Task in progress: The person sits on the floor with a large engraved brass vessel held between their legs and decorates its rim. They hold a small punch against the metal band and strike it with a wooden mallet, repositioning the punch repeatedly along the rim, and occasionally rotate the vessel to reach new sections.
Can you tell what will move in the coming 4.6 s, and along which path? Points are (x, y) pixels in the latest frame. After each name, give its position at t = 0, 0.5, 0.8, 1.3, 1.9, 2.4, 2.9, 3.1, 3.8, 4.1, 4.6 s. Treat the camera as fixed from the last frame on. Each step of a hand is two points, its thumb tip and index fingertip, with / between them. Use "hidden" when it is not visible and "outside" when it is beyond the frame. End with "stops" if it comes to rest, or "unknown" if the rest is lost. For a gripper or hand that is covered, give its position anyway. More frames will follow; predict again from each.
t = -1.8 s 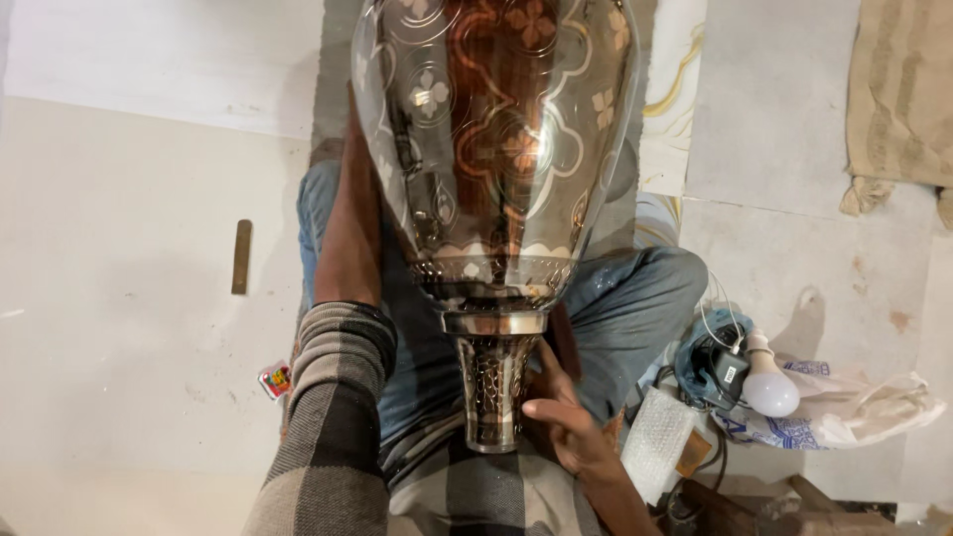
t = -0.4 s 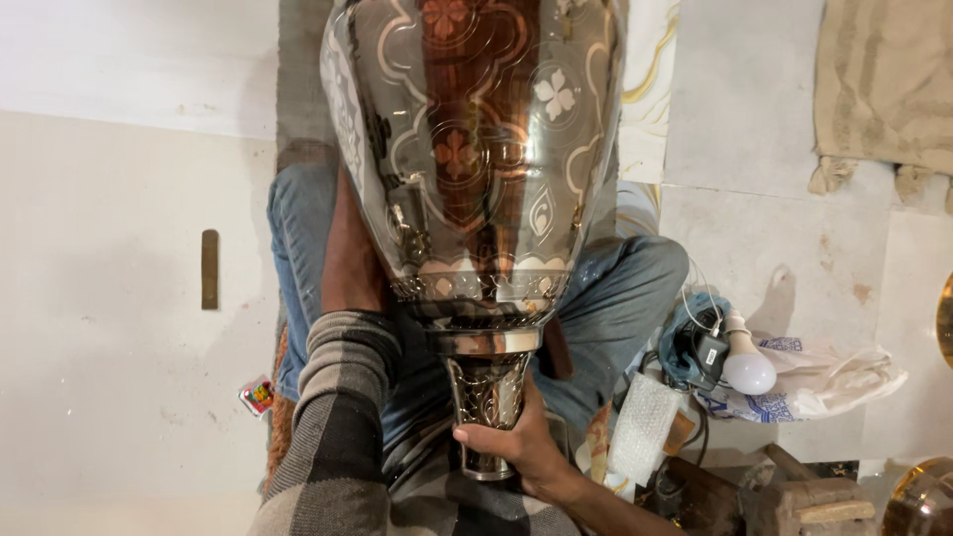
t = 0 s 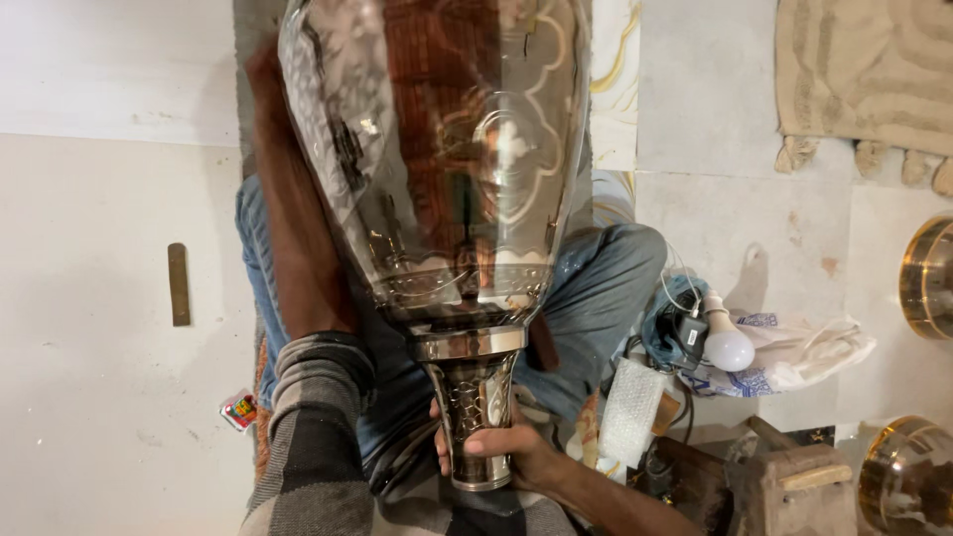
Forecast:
small metal punch: hidden (215, 125) (343, 342) (498, 287) (511, 302) (514, 323) (492, 303) (485, 309) (505, 316) (497, 315) hidden
wooden mallet stick: (542, 344) (542, 344) (564, 335) (606, 318) (566, 316) (605, 354) (636, 303) (635, 300) (586, 313) (609, 321) (555, 323)
left hand: outside/(326, 12) (208, 84)/(241, 106) (355, 343)/(378, 322) (500, 320)/(515, 277) (448, 317)/(512, 289) (457, 324)/(516, 311) (428, 337)/(485, 293) (429, 337)/(480, 301) (436, 330)/(505, 301) (423, 328)/(493, 303) (427, 330)/(457, 305)
right hand: (473, 443)/(437, 404) (514, 365)/(497, 388) (500, 324)/(520, 271) (550, 379)/(549, 315) (533, 370)/(534, 347) (561, 388)/(584, 346) (584, 362)/(599, 303) (602, 355)/(621, 297) (570, 366)/(589, 308) (580, 363)/(597, 310) (592, 343)/(596, 289)

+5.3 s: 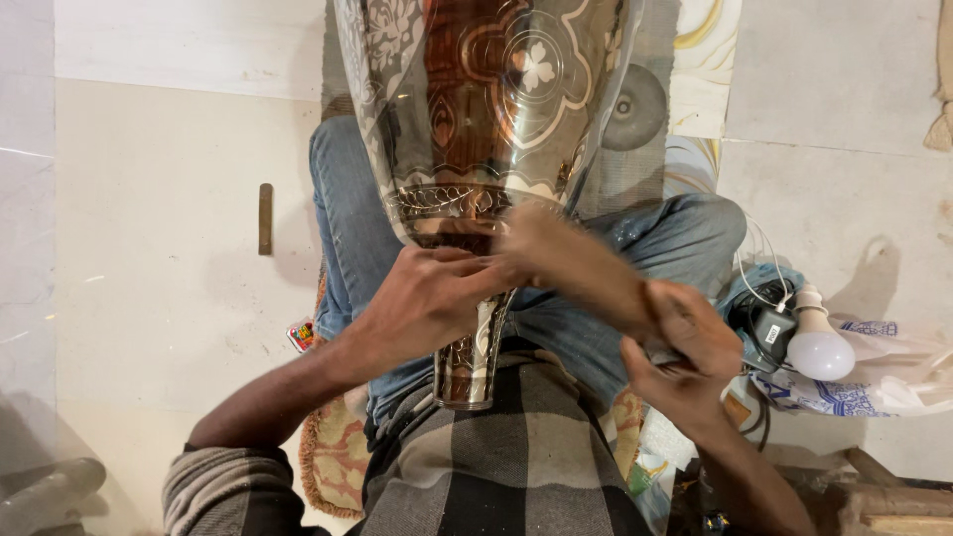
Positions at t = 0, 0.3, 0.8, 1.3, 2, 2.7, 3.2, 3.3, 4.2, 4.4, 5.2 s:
small metal punch: hidden hidden (504, 266) (525, 273) (494, 273) (498, 270) (501, 268) (501, 267) (504, 258) (518, 265) (520, 265)
wooden mallet stick: (593, 278) (561, 253) (572, 258) (623, 266) (560, 252) (574, 251) (549, 235) (545, 243) (552, 209) (563, 227) (536, 241)
left hand: (477, 273)/(531, 263) (470, 287)/(506, 256) (472, 282)/(502, 250) (471, 279)/(510, 265) (470, 280)/(497, 258) (472, 274)/(506, 260) (473, 287)/(495, 253) (475, 275)/(498, 250) (481, 268)/(499, 247) (480, 278)/(504, 250) (486, 267)/(502, 264)
right hand: (632, 336)/(645, 293) (655, 321)/(651, 252) (637, 327)/(629, 259) (644, 320)/(663, 263) (655, 319)/(627, 251) (682, 312)/(669, 244) (650, 299)/(605, 227) (669, 299)/(624, 235) (662, 280)/(604, 221) (663, 281)/(612, 228) (669, 274)/(612, 226)

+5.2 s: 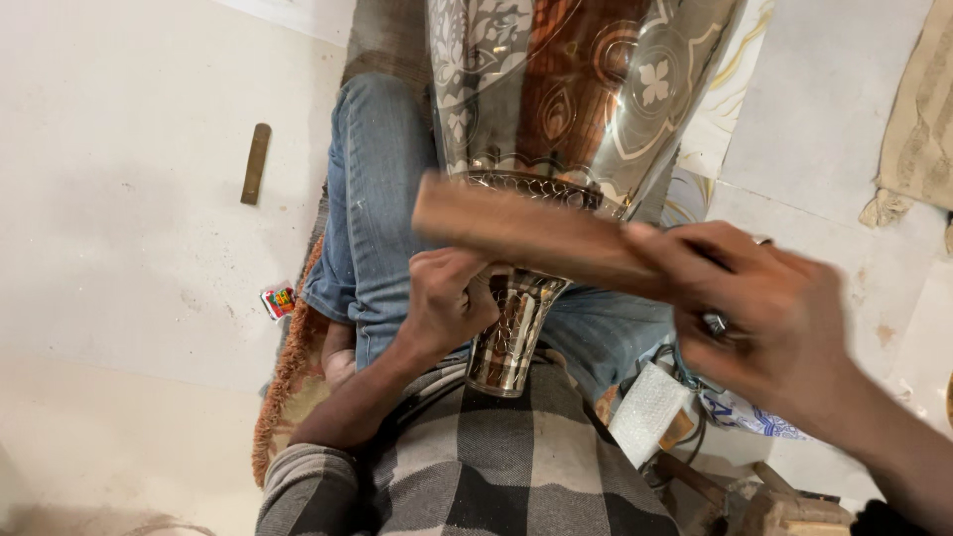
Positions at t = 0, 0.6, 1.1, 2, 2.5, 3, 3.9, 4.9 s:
small metal punch: (525, 264) (526, 264) (504, 266) hidden hidden (505, 267) (497, 254) (419, 196)
wooden mallet stick: (558, 244) (580, 245) (538, 241) (555, 249) (516, 243) (530, 237) (494, 216) (730, 134)
left hand: (488, 259)/(505, 259) (488, 265)/(512, 257) (491, 254)/(508, 261) (500, 256)/(516, 255) (495, 252)/(513, 259) (501, 243)/(516, 243) (490, 250)/(509, 250) (435, 205)/(432, 191)
right hand: (676, 297)/(643, 245) (674, 318)/(653, 245) (673, 307)/(641, 236) (677, 303)/(645, 238) (670, 286)/(602, 233) (679, 265)/(611, 209) (666, 260)/(581, 205) (721, 221)/(774, 162)

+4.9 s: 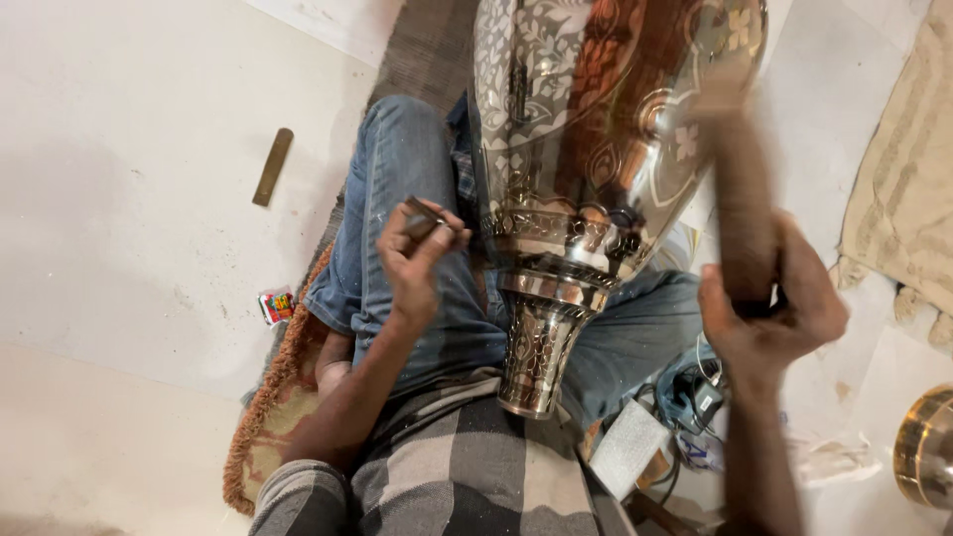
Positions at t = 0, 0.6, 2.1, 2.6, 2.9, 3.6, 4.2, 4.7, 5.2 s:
large engraved brass vessel: (608, 125) (573, 124) (576, 147) (572, 146) (577, 149) (592, 145) stops
small metal punch: (430, 216) hidden hidden hidden hidden (501, 315) (575, 317) (566, 335) hidden
wooden mallet stick: (740, 194) (564, 342) (562, 353) (562, 353) (562, 353) (603, 349) (637, 345) (631, 364) (626, 348)
left hand: (444, 226)/(444, 213) outside unknown
right hand: (716, 270)/(770, 223) (538, 340)/(552, 303) (456, 419)/(476, 368) (472, 430)/(455, 387) (473, 446)/(428, 407) (511, 321)/(556, 273) (552, 379)/(575, 351) (587, 399)/(616, 378) (604, 399)/(631, 366)

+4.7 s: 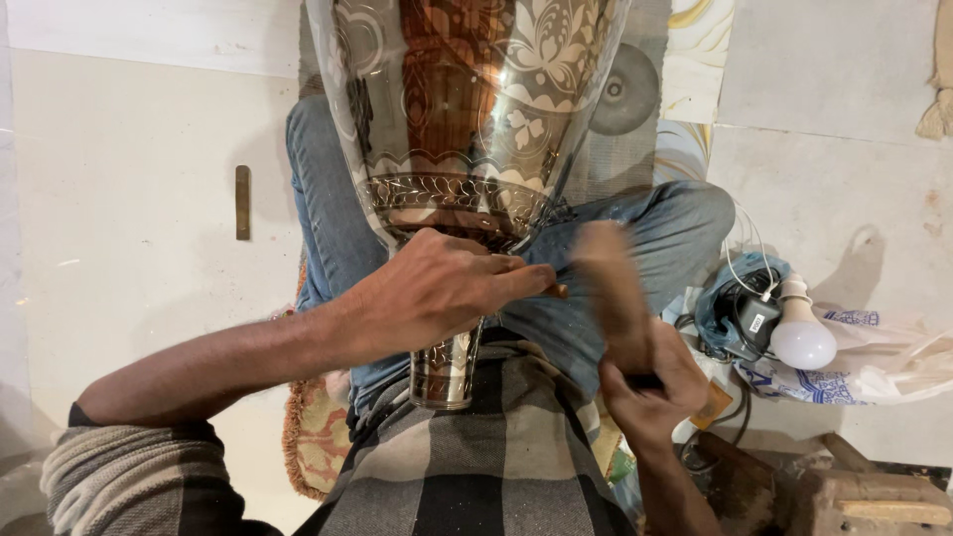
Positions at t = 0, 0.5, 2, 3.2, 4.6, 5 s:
small metal punch: (549, 289) hidden (517, 256) (509, 258) hidden hidden
wooden mallet stick: (618, 305) (595, 291) (604, 257) (580, 248) (501, 249) (570, 291)
left hand: (500, 280)/(548, 273) (465, 294)/(513, 251) (469, 286)/(503, 247) (462, 290)/(490, 254) (468, 284)/(486, 272) (476, 274)/(513, 261)
right hand: (612, 346)/(635, 319) (624, 344)/(639, 304) (655, 325)/(671, 259) (672, 315)/(642, 248) (652, 298)/(606, 239) (650, 318)/(635, 270)

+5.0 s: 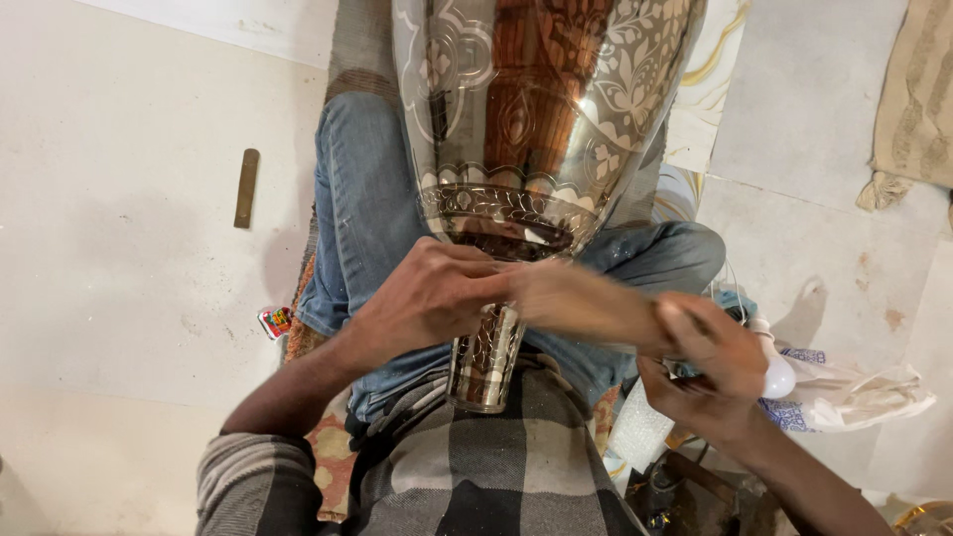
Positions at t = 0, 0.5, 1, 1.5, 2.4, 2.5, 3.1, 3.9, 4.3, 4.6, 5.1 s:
small metal punch: hidden hidden (528, 278) (514, 271) (513, 277) (513, 278) (506, 274) (504, 272) (503, 271) (512, 271) (524, 272)
wooden mallet stick: (610, 313) (558, 251) (595, 259) (606, 257) (563, 280) (600, 250) (538, 235) (553, 250) (533, 218) (566, 241) (558, 235)
left hand: (483, 287)/(524, 278) (473, 277)/(494, 265) (487, 273)/(516, 271) (483, 270)/(499, 270) (483, 277)/(503, 277) (480, 272)/(503, 272) (489, 266)/(508, 267) (488, 263)/(507, 272) (488, 266)/(508, 270) stops
right hand: (650, 343)/(651, 298) (679, 318)/(649, 242) (671, 325)/(652, 254) (676, 313)/(661, 256) (668, 304)/(639, 256) (682, 293)/(646, 247) (680, 277)/(600, 234) (697, 297)/(611, 217) (694, 260)/(594, 192) (716, 274)/(635, 213) (686, 260)/(608, 214)

